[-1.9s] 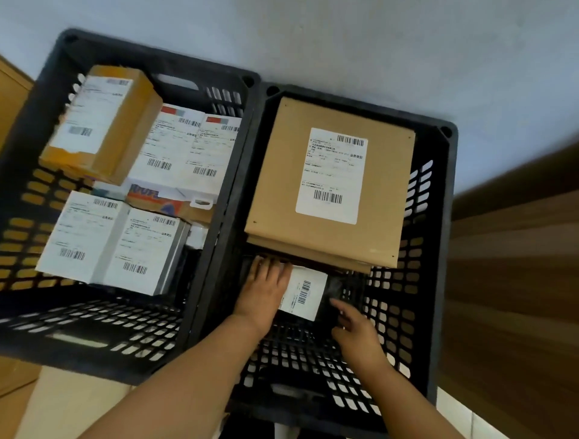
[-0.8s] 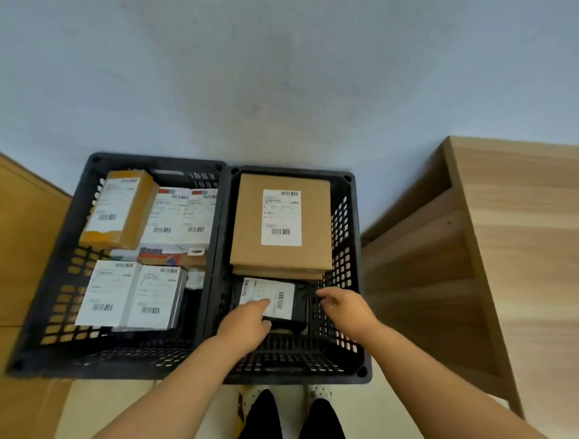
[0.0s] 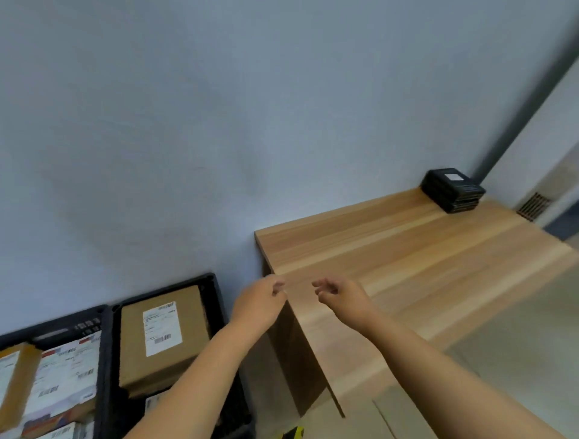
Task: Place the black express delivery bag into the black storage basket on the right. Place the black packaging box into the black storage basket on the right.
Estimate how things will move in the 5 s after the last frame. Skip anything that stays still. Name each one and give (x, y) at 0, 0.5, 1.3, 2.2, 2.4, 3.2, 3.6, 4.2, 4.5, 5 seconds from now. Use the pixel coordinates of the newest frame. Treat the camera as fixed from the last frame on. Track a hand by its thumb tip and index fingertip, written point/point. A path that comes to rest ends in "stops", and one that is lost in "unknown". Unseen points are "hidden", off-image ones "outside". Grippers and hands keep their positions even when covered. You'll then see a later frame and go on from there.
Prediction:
black coffee scale box: (454, 182) (454, 182) (454, 182) (454, 182) (457, 184) (452, 192) (450, 152) (468, 87) (473, 80) (479, 85)
left hand: (284, 286)/(285, 275) (492, 275)/(490, 268) (504, 202)/(499, 198) (487, 190)/(478, 188) (483, 189)/(466, 186) (471, 186)/(463, 180) (482, 157)/(474, 143) (510, 97)/(517, 76) (514, 86)/(522, 64) (542, 59)/(531, 63)
right hand: (322, 292)/(311, 284) (543, 285)/(523, 273) (544, 213)/(532, 208) (508, 186)/(498, 181) (500, 186)/(492, 178) (488, 190)/(485, 187) (502, 149)/(497, 142) (530, 99)/(530, 76) (538, 90)/(540, 71) (559, 69)/(544, 70)

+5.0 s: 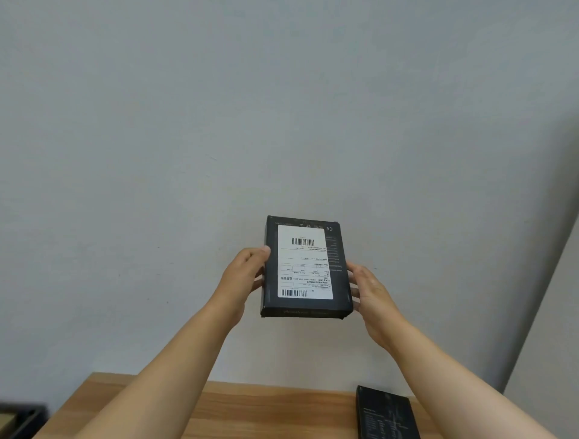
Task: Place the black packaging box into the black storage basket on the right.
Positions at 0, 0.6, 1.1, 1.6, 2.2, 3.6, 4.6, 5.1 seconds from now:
black coffee scale box: (306, 266) (307, 253) (312, 283) (333, 287) (309, 265) outside outside outside
left hand: (267, 248)/(273, 251) (265, 274)/(275, 231) (295, 265)/(281, 214) (314, 278)/(316, 259) (282, 270)/(281, 262) unknown
right hand: (352, 264)/(336, 262) (339, 290)/(343, 254) (349, 277)/(354, 249) (343, 268)/(359, 208) (342, 304)/(346, 279) outside outside outside

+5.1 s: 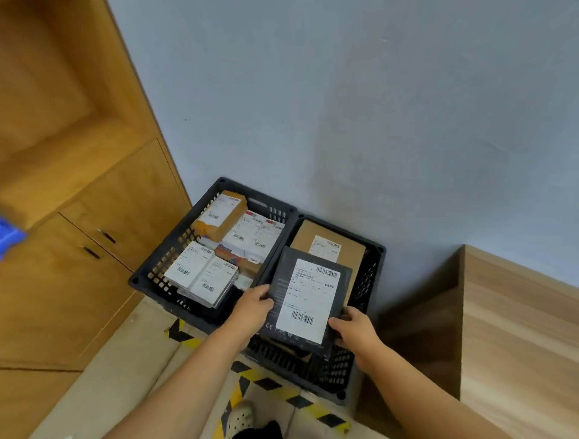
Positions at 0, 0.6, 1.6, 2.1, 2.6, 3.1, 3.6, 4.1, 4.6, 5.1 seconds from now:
black coffee scale box: (307, 298) (289, 322) (280, 319) (281, 317) (287, 320) (287, 320) hidden hidden hidden hidden
left hand: (269, 298)/(274, 285) (272, 320)/(274, 307) (258, 328)/(276, 308) (261, 327)/(276, 310) (292, 301)/(303, 294) (425, 353)/(433, 340) outside outside outside outside
right hand: (330, 321)/(332, 307) (305, 348)/(309, 336) (297, 340)/(294, 317) (306, 338)/(300, 318) (343, 342)/(339, 326) (471, 401)/(460, 378) outside outside outside outside

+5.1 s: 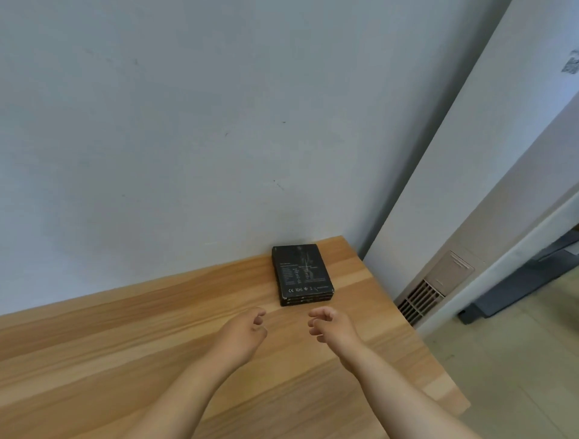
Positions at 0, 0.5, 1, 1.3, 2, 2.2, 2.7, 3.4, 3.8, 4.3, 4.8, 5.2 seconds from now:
black coffee scale box: (302, 272) (301, 271) (298, 281) (283, 270) (199, 159) (174, 120) (149, 64) (140, 70) (161, 171) (99, 167) outside outside
left hand: (265, 325)/(266, 307) (297, 291)/(298, 280) (287, 280)/(285, 283) (269, 282)/(272, 274) (145, 201)/(139, 156) (97, 166)/(86, 107) outside (28, 103)/outside (44, 96)/outside outside outside outside
right hand: (316, 322)/(309, 315) (336, 282)/(333, 272) (325, 282)/(321, 282) (315, 277)/(310, 271) (260, 196)/(255, 167) (244, 163)/(238, 129) (241, 98)/(223, 83) (222, 105)/(218, 41) (169, 127)/(154, 44) (81, 96)/outside (16, 183)/(48, 138) outside

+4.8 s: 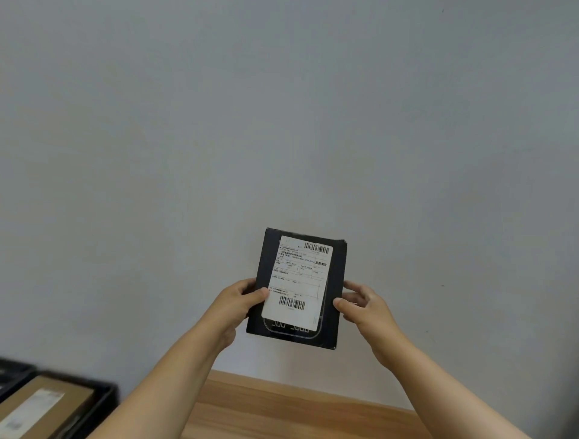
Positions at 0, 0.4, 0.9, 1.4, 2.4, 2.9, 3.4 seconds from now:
black coffee scale box: (298, 287) (274, 316) (124, 391) outside outside outside outside
left hand: (266, 291)/(270, 282) (234, 325)/(238, 306) (44, 420)/(56, 385) outside outside outside outside
right hand: (334, 301)/(340, 284) (316, 328)/(317, 306) (185, 398)/(187, 370) outside outside outside outside

